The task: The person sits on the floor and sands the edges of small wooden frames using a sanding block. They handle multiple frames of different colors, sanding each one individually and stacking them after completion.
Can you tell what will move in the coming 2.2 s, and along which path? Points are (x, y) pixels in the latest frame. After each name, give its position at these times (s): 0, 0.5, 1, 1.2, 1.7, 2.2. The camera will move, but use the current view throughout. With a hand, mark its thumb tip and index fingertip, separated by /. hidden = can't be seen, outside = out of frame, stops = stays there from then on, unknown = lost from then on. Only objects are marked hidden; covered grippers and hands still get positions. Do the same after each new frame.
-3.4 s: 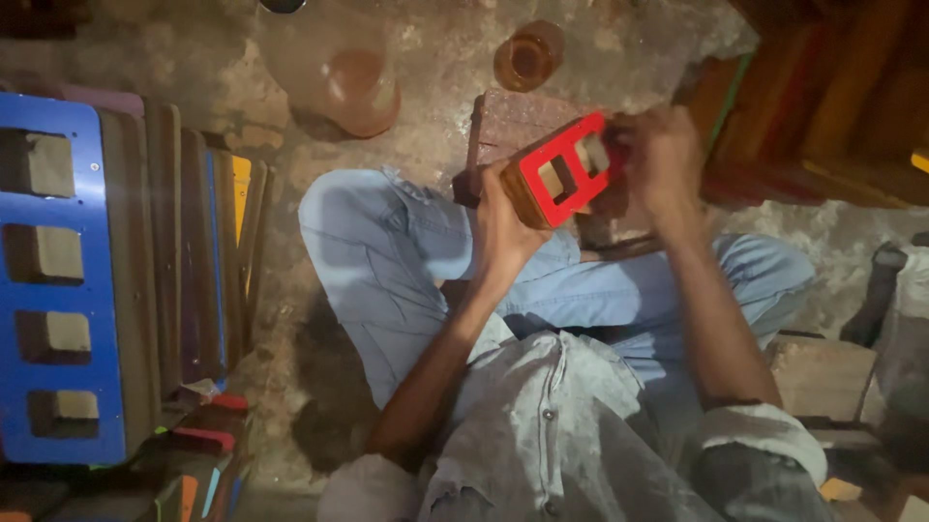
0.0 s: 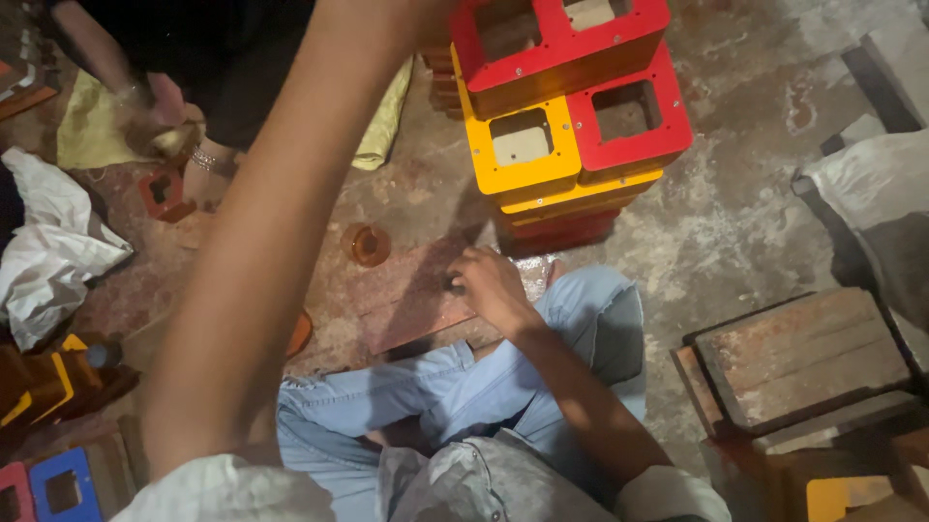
green two-hole wooden frame: hidden hidden (351, 9) (333, 118) (428, 274) (433, 277)
small dark sanding block: (456, 283) (452, 281) (456, 279) (461, 272) (492, 263) (476, 257)
right hand: (457, 286)/(451, 274) (463, 295)/(451, 277) (466, 287)/(452, 273) (473, 274)/(458, 265) (501, 258)/(496, 247) (489, 258)/(480, 248)

